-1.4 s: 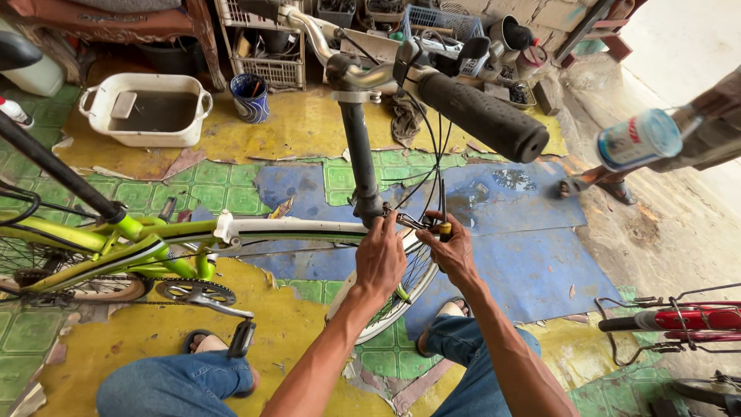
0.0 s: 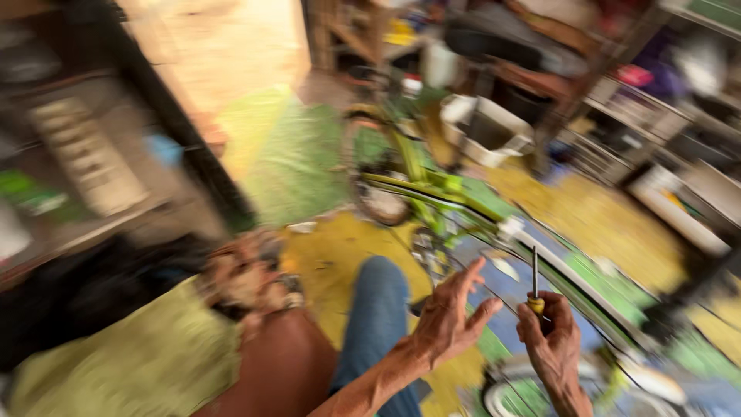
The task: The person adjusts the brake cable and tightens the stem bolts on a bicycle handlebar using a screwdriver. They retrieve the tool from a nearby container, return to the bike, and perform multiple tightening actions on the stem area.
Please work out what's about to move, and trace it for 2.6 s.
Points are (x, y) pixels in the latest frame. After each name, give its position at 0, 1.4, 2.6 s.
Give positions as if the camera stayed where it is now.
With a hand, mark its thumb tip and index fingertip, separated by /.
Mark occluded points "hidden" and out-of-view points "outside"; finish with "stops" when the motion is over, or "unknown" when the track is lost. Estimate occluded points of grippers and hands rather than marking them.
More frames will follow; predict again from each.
screwdriver with yellow and black handle: (535, 298) (541, 343) outside
small green bottle: (37, 197) hidden (689, 391)
right hand: (523, 308)/(533, 299) (517, 334)/(522, 319) (644, 410)/(639, 406)

